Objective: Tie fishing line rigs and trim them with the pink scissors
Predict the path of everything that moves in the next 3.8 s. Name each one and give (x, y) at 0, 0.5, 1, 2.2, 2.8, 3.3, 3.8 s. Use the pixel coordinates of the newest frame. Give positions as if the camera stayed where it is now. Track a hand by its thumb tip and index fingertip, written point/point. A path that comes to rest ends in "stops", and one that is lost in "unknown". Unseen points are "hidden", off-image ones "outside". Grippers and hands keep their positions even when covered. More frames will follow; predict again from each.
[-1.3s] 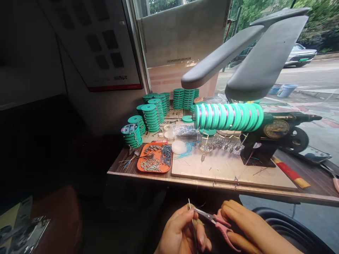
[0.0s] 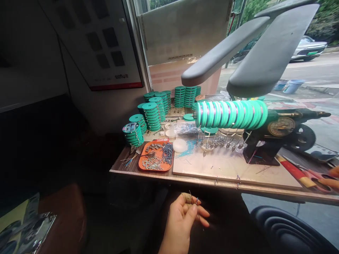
pink-handled scissors: (267, 191) (305, 169) stops
thin metal needle tool: (197, 210) (201, 210) (201, 167) (196, 167) stops
left hand: (199, 201)/(199, 204) (206, 206)/(202, 194) (195, 164)/(201, 166) (170, 214)/(168, 223) (187, 154)/(189, 157) (196, 199)/(195, 196) (194, 203)/(193, 203)

